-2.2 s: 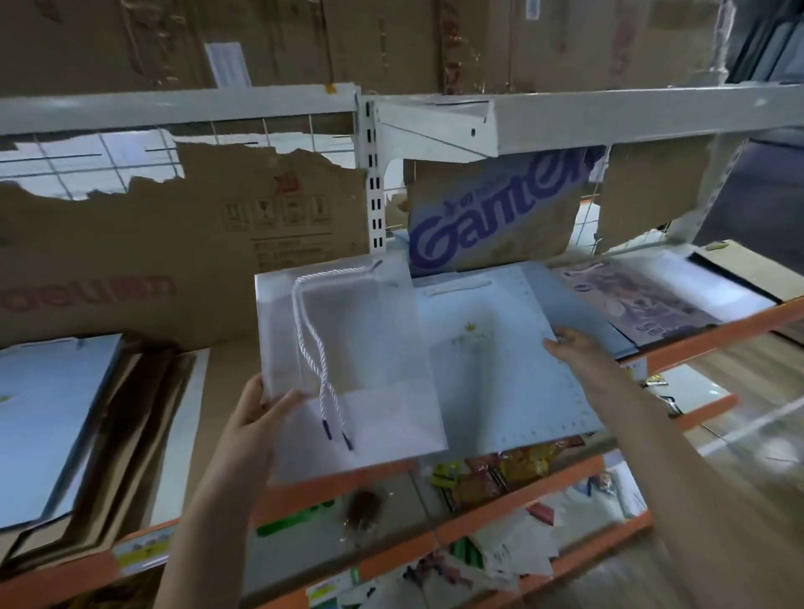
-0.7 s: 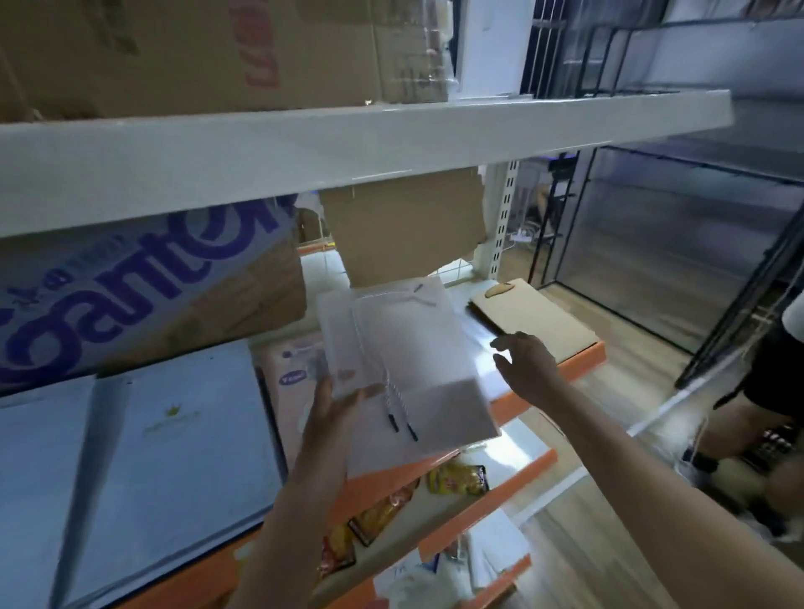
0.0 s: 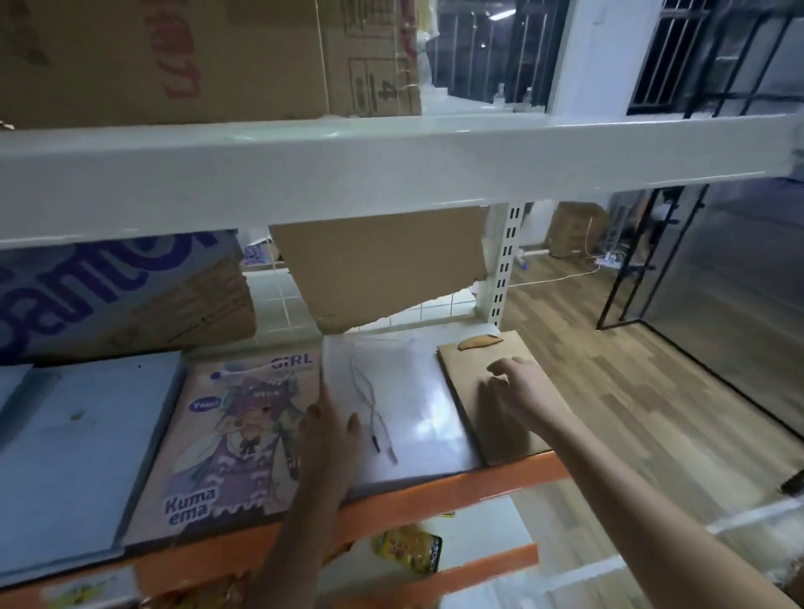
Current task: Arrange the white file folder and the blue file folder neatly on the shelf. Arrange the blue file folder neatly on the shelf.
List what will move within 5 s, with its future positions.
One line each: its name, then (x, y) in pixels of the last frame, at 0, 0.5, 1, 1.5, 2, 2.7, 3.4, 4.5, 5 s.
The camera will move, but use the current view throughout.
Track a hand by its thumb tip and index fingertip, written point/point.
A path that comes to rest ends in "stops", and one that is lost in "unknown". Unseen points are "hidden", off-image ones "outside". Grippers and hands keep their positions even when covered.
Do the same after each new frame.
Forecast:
left hand: (353, 410)/(320, 379) (355, 423)/(336, 407) outside outside outside outside outside outside outside
right hand: (496, 377)/(492, 366) (485, 380)/(477, 370) (160, 453)/(167, 431) outside outside outside outside outside outside/(59, 532)

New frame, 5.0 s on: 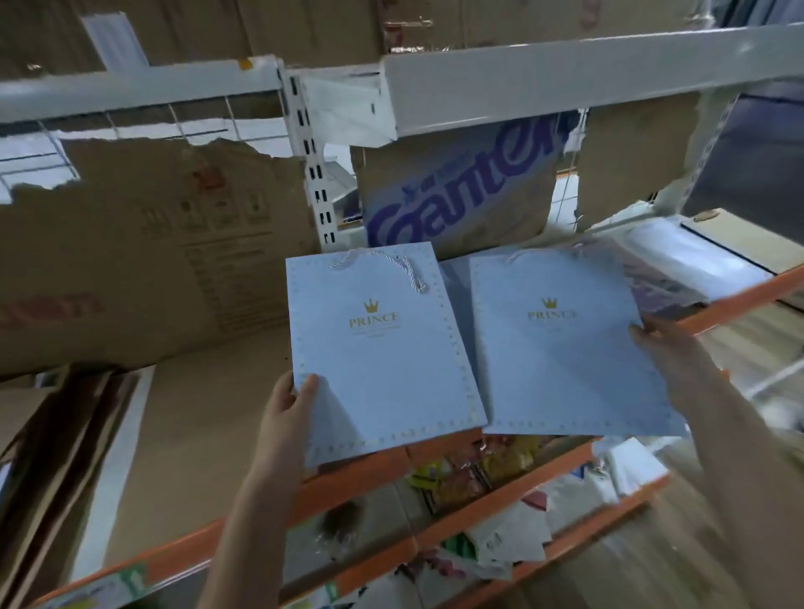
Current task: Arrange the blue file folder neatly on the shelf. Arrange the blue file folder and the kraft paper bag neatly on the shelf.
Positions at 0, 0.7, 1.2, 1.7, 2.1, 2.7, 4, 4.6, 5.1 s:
blue Prince gift bag: (381, 349) (407, 341) (389, 344) stops
blue Prince gift bag: (565, 342) (524, 305) (508, 302) stops
blue Prince gift bag: outside outside outside outside outside outside outside outside (53, 457)
large kraft paper bag: outside outside outside outside outside outside (1, 549) (245, 416) (259, 417)
left hand: (311, 371)/(317, 364) (348, 370)/(322, 377) (298, 385)/(284, 388) outside outside outside outside outside outside
right hand: (627, 310)/(625, 314) (549, 278)/(548, 279) (506, 274)/(503, 261) (190, 421)/(185, 397) outside outside (53, 514)/(167, 459) (269, 389)/(284, 371) (286, 395)/(296, 405)

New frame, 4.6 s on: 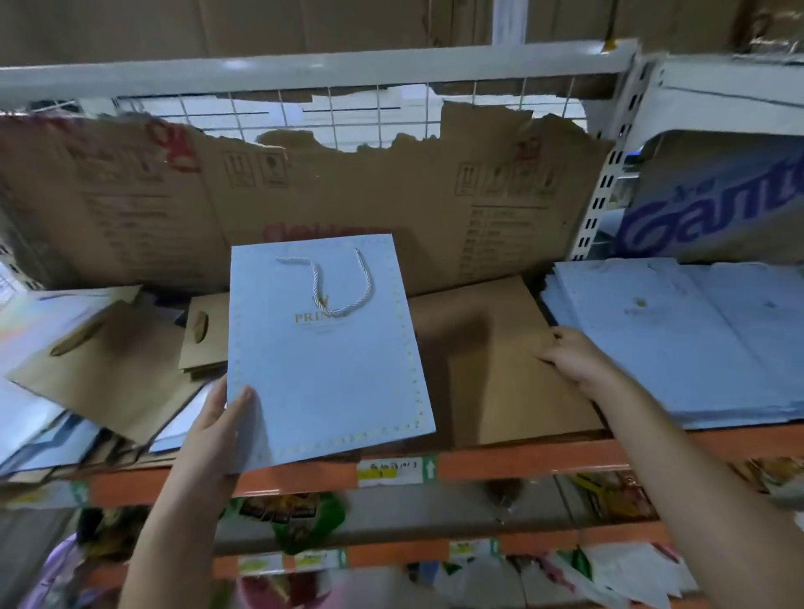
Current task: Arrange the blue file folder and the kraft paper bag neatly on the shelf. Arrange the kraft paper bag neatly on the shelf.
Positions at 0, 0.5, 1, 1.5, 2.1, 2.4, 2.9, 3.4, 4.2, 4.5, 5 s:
blue Prince gift bag: (324, 349) (356, 352) (497, 341) (747, 354) (768, 328) (767, 337) (756, 332) stops
large kraft paper bag: (496, 364) (501, 369) (475, 370) (451, 370) stops
small kraft paper bag: (113, 370) (113, 370) (113, 370) (113, 370) (113, 370) (113, 370) (113, 370) (113, 370) (120, 370) (133, 361) (164, 322)
small kraft paper bag: (207, 330) (207, 330) (207, 330) (207, 330) (207, 330) (207, 330) (207, 330) (207, 330) (249, 328) (263, 333) (293, 305)
left hand: (249, 384)/(257, 361) (274, 375)/(280, 354) (431, 353)/(436, 335) (713, 355)/(699, 342) (769, 336)/(726, 309) (756, 359)/(723, 348) (746, 337)/(709, 327) (528, 457)/(496, 452) (131, 420)/(127, 436) (123, 381)/(108, 391) (118, 356)/(122, 344)
right hand: (530, 347)/(532, 335) (537, 357)/(539, 368) (674, 348)/(677, 329) outside outside outside outside (603, 383)/(575, 371) (282, 322)/(276, 288) (269, 328)/(276, 282) (303, 260)/(308, 268)

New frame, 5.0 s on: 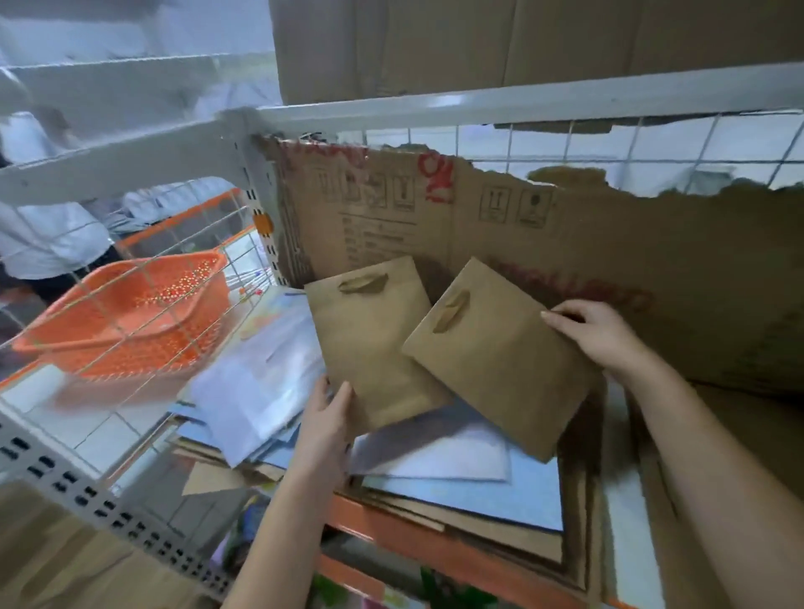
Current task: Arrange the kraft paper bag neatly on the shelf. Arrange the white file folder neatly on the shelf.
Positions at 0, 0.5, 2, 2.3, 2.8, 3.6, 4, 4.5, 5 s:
small kraft paper bag: (373, 342) (652, 415) hidden hidden hidden hidden hidden hidden hidden
small kraft paper bag: (505, 355) outside hidden hidden hidden hidden hidden hidden hidden
left hand: (347, 377)/(349, 363) (562, 418)/(569, 405) unknown
right hand: (537, 312)/(537, 321) outside unknown

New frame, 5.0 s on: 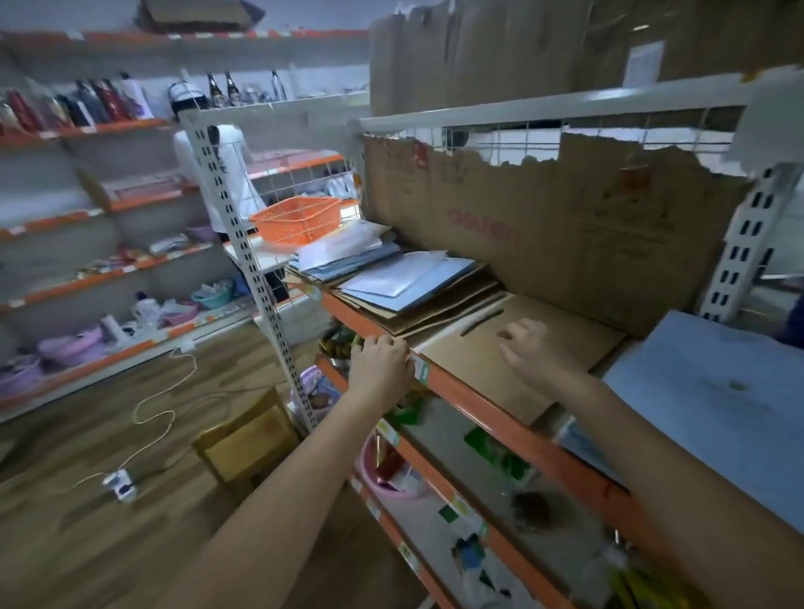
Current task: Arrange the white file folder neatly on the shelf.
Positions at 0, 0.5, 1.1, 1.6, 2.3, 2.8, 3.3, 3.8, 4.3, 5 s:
translucent white gift bag: (337, 245) (337, 245) (341, 251) (352, 256) (411, 265) (615, 408) outside hidden hidden hidden
translucent white gift bag: (396, 272) (396, 272) (391, 273) (399, 264) (472, 305) outside hidden hidden hidden hidden
left hand: (411, 354)/(402, 349) (347, 285)/(344, 286) (327, 254)/(320, 243) (332, 245)/(329, 243) (376, 260)/(383, 263) (543, 385)/(544, 387) outside unknown
right hand: (503, 344)/(501, 336) (430, 283)/(438, 281) (410, 278)/(433, 277) (427, 269)/(436, 265) (523, 318)/(537, 338) outside unknown

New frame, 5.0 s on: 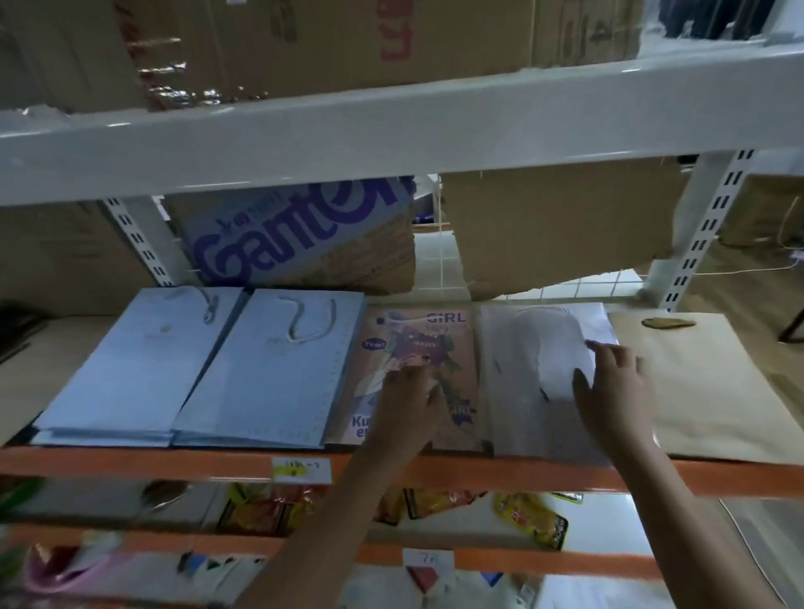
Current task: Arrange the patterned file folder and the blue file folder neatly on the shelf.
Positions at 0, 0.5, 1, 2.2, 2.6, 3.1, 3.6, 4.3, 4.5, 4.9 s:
translucent white gift bag: (546, 379) hidden hidden hidden hidden hidden hidden (379, 387) stops
Sweet Girl patterned gift bag: outside outside outside outside outside outside outside outside outside (19, 389)
blue Prince gift bag: outside outside outside outside outside outside outside outside outside (83, 460)
left hand: (438, 379)/(440, 368) (75, 416)/(88, 399) outside outside outside outside outside outside outside outside
right hand: (581, 378)/(591, 352) (229, 380)/(240, 358) outside outside outside outside outside outside outside (172, 511)/(195, 496)

